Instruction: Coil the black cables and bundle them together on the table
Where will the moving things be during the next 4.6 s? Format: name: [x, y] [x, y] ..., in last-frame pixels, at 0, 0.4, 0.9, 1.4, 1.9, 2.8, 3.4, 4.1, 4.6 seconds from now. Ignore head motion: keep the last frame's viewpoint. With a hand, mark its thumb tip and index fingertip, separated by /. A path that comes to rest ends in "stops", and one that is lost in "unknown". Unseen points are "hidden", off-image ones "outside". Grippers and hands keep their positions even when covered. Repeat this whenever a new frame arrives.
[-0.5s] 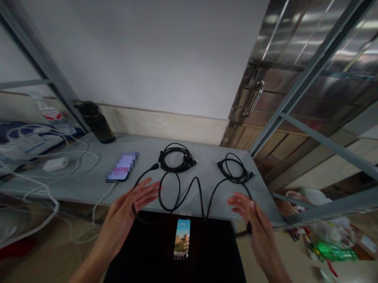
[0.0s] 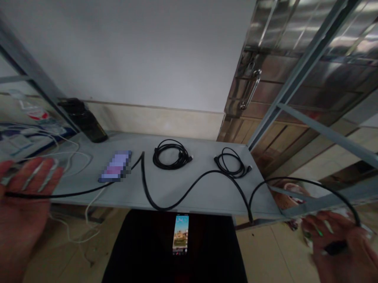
black cable: [183, 197] [185, 196] [174, 194] [173, 186] [174, 149] [171, 156] hidden hidden hidden
black cable: [232, 163] [232, 163] [232, 163] [232, 163] [232, 163] [232, 163] [231, 162] [206, 145] [199, 142]
thick black cable coil: [172, 155] [172, 155] [172, 155] [172, 155] [172, 155] [171, 154] [165, 153] [165, 151] [169, 149]
right hand: [350, 223]/[323, 216] [345, 224]/[319, 216] [186, 218]/[178, 204] [161, 217]/[160, 211] [169, 170]/[177, 164] [182, 154]/[185, 151] [212, 157]/[221, 152] [198, 148]/[200, 151] [190, 145]/[192, 147]

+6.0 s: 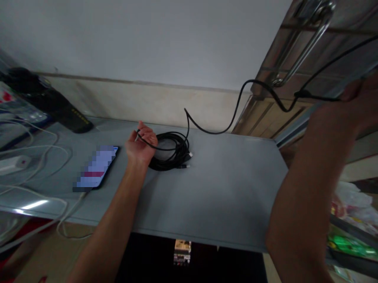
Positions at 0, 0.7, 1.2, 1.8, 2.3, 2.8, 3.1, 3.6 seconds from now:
black cable: [227, 126] [229, 120] [186, 138] [180, 137] [186, 145] [177, 138] [174, 148] hidden
left hand: [139, 129]/[139, 122] [146, 124]/[147, 119] [167, 127]/[177, 122] [169, 128]/[177, 121] [158, 124]/[165, 122] [172, 129]/[165, 122] [166, 138]/[168, 133] [157, 139]/[161, 133]

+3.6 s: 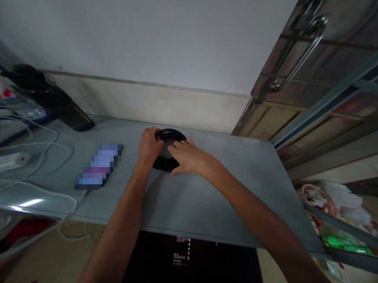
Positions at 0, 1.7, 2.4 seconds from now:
thick black cable coil: [169, 149] [193, 148] [197, 152]
left hand: [159, 139]/[163, 133] [181, 146]/[184, 131] [184, 145]/[186, 132]
right hand: [172, 173]/[171, 153] [193, 167]/[189, 161] [209, 148]/[211, 140]

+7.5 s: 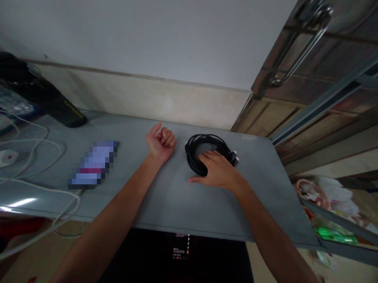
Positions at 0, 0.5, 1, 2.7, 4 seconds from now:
thick black cable coil: [210, 153] [224, 147] stops
right hand: [189, 179]/[200, 164] [207, 159]/[217, 160] [209, 151]/[219, 155] [181, 246]/[185, 237] [181, 250]/[185, 230]

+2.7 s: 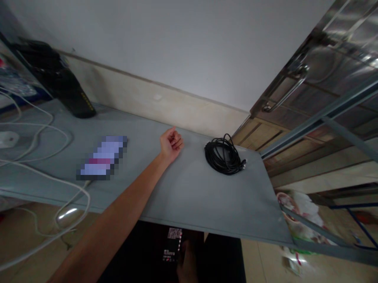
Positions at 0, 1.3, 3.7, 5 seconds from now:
left hand: [177, 127]/[172, 138] [177, 127]/[175, 139] [213, 168]/[224, 157] [214, 172]/[214, 160]
right hand: [173, 247]/[177, 240] [173, 252]/[178, 232] unknown

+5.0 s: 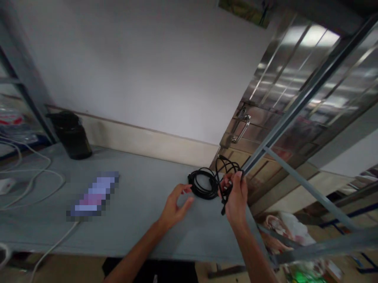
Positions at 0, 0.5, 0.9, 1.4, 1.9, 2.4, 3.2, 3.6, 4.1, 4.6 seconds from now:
black cable: hidden hidden hidden hidden hidden hidden hidden hidden [215, 169] [225, 176]
black cable: [227, 177] [254, 170] [267, 187] [168, 215] [182, 211] [195, 223] [159, 214] [151, 194] stops
left hand: [192, 196]/[193, 187] [199, 170]/[196, 173] [202, 180]/[197, 178] [169, 207]/[174, 202] [41, 189]/[61, 188] [132, 210]/[140, 201] [151, 246]/[157, 223] [147, 212]/[148, 206] [143, 209]/[143, 193] [149, 224]/[150, 205]
right hand: [236, 170]/[228, 179] [272, 164]/[263, 175] [291, 190]/[276, 198] [209, 221]/[194, 220] [309, 217]/[297, 220] [263, 216]/[250, 212] [155, 236]/[154, 226] [198, 189]/[200, 183] [215, 164]/[216, 171] [240, 177]/[230, 181]

